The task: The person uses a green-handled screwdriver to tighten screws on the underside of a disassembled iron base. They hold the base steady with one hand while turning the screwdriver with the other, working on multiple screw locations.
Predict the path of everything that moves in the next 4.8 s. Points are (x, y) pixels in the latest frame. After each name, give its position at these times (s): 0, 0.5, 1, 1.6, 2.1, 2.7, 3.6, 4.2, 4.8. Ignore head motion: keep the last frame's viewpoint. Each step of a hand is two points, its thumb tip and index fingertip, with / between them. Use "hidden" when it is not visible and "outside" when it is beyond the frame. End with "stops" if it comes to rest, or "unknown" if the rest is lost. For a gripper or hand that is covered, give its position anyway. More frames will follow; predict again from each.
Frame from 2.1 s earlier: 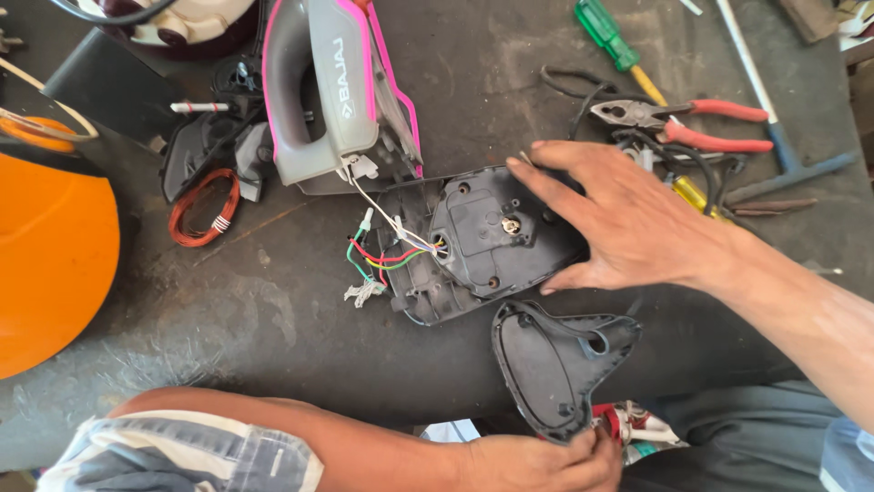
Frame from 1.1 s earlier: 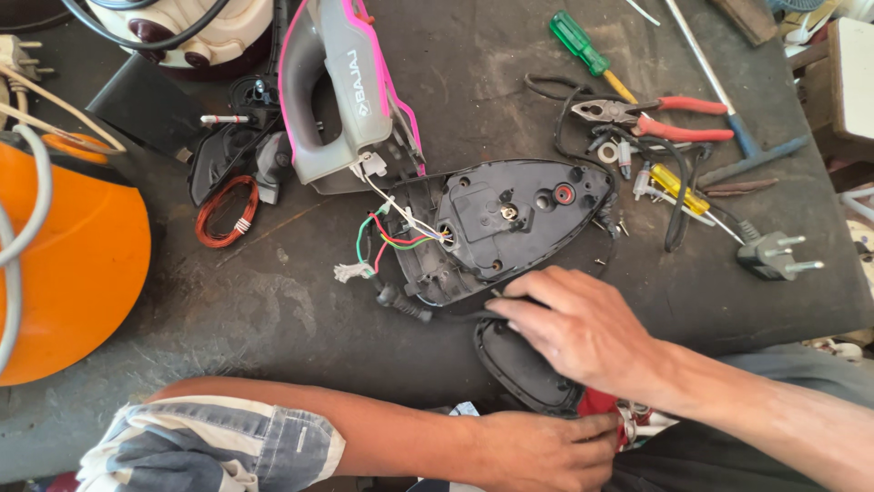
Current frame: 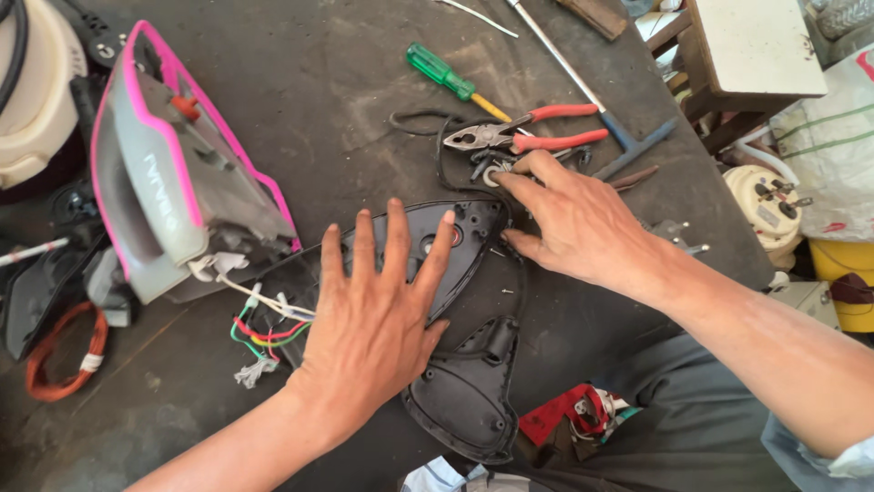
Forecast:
black iron base: (389, 280) (408, 268) (409, 268) (398, 278) (390, 291) (389, 288) (391, 296) (389, 295) (392, 289)
small metal screw: hidden hidden hidden (494, 173) (442, 190) (440, 184) (395, 339) hidden hidden
left hand: (441, 322)/(453, 207) (447, 334)/(435, 194) (446, 348)/(427, 183) (432, 340)/(423, 176) (390, 320)/(406, 176) (394, 313)/(409, 178) stops
right hand: (507, 240)/(498, 176) (514, 238)/(506, 195) (517, 230)/(507, 191) (514, 228)/(499, 186) (478, 308)/(431, 198) (479, 297)/(427, 197) (422, 348)/(408, 334) (422, 353)/(402, 342) (412, 354)/(394, 338)

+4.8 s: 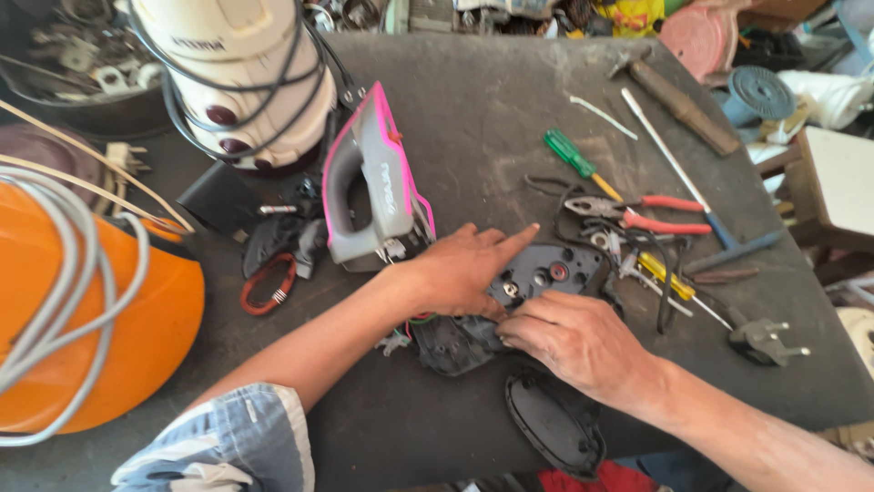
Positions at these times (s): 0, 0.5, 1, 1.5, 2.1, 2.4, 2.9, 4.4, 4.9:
right hand: (514, 350)/(506, 332) (520, 348)/(507, 331) (504, 345)/(513, 330) (494, 346)/(509, 331) (496, 347)/(516, 329) (513, 345)/(514, 329) (500, 350)/(516, 334) (514, 349)/(519, 333) (516, 348)/(518, 337)

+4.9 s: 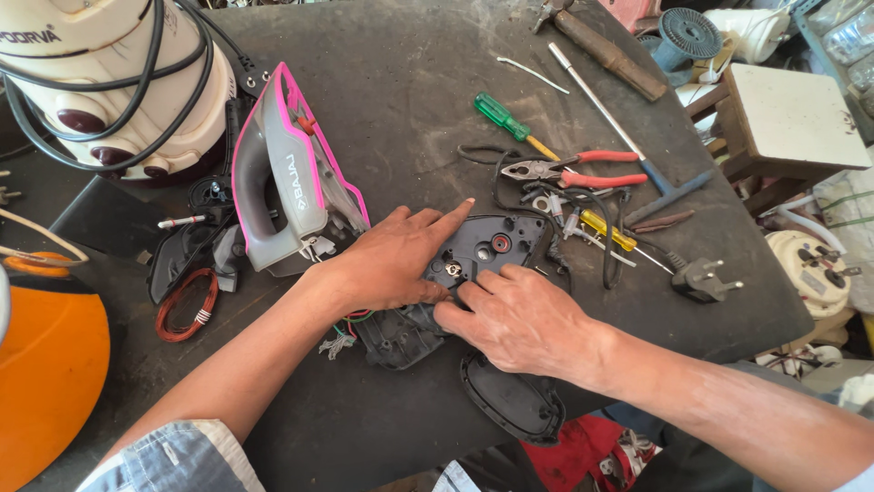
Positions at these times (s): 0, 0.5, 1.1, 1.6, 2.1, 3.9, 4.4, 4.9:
green-handled screwdriver: (520, 131) (520, 131) (520, 131) (520, 131) (520, 131) hidden (534, 268) (520, 273)
black iron base: (445, 284) (445, 284) (445, 276) (447, 273) (460, 263) (444, 284) stops
left hand: (438, 302)/(466, 197) (436, 299)/(466, 197) (436, 289)/(467, 192) (438, 286)/(469, 190) (448, 277)/(476, 183) (445, 303)/(469, 196) stops
right hand: (464, 327)/(464, 316) (453, 327)/(464, 315) (454, 322)/(455, 305) (454, 320)/(459, 306) (456, 313)/(452, 297) unknown

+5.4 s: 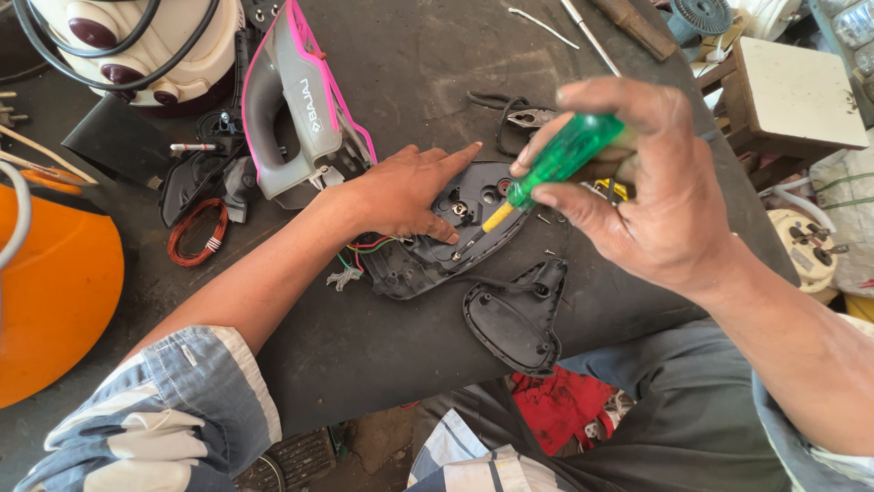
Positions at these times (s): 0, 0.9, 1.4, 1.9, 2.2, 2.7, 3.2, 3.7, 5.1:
right hand: (537, 195)/(576, 98) (511, 205)/(538, 92) (516, 215)/(529, 105) (536, 209)/(536, 117) (519, 204)/(523, 110) (533, 214)/(527, 119) (522, 204)/(525, 103) (526, 202)/(522, 110) (527, 215)/(519, 131)

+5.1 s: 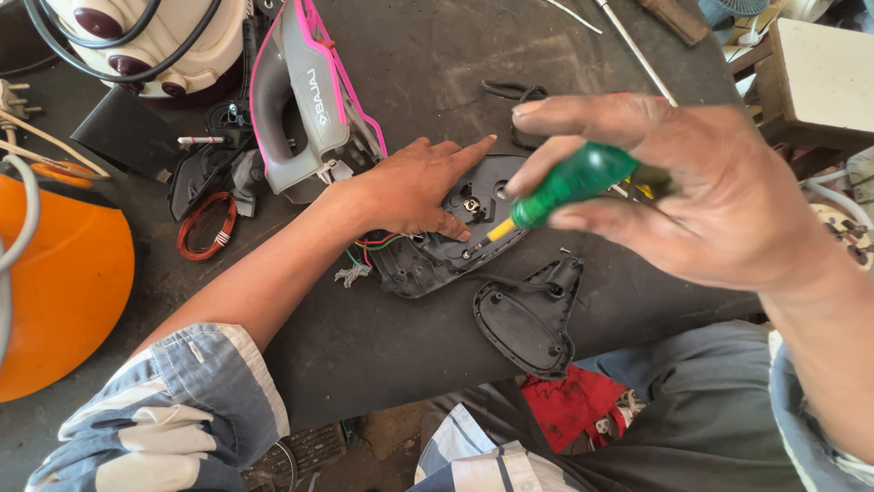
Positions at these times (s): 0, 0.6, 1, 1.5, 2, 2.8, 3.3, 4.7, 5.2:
right hand: (541, 226)/(533, 137) (536, 215)/(546, 118) (531, 218)/(529, 130) (552, 217)/(543, 124) (550, 209)/(536, 97) (522, 221)/(521, 124) (538, 213)/(523, 113) (533, 223)/(525, 124) (551, 223)/(527, 126)

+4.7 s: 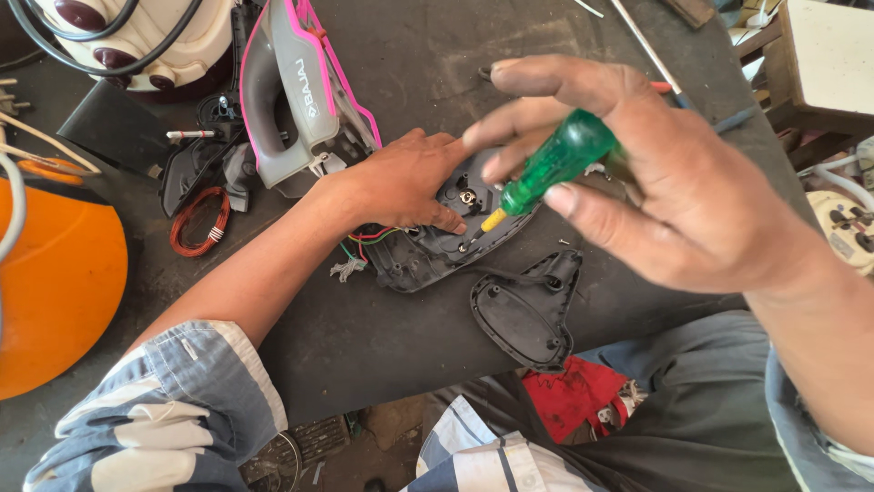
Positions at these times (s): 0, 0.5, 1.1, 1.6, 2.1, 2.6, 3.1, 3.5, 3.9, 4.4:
green-handled screwdriver: (523, 193) (522, 200) (529, 189) (527, 182) (521, 190) (507, 184) (516, 190) (519, 165) (527, 170) (520, 174)
small metal screw: (462, 249) (462, 248) (454, 246) (448, 244) (452, 245) (455, 244) (461, 234) (471, 222) (470, 227) (449, 235)
left hand: (457, 234)/(486, 124) (457, 235)/(480, 135) (457, 230)/(486, 119) (460, 226)/(488, 116) (457, 227)/(486, 120) (457, 232)/(484, 126) (458, 230)/(483, 127) (455, 231)/(474, 134) (455, 230)/(473, 143) (462, 221)/(487, 115)
right hand: (525, 215)/(516, 113) (544, 216)/(518, 115) (531, 208)/(513, 107) (525, 197)/(528, 105) (522, 208)/(525, 110) (511, 196)/(506, 103) (530, 211)/(513, 134) (504, 187)/(488, 92) (504, 204)/(486, 107) (514, 180)/(500, 96)

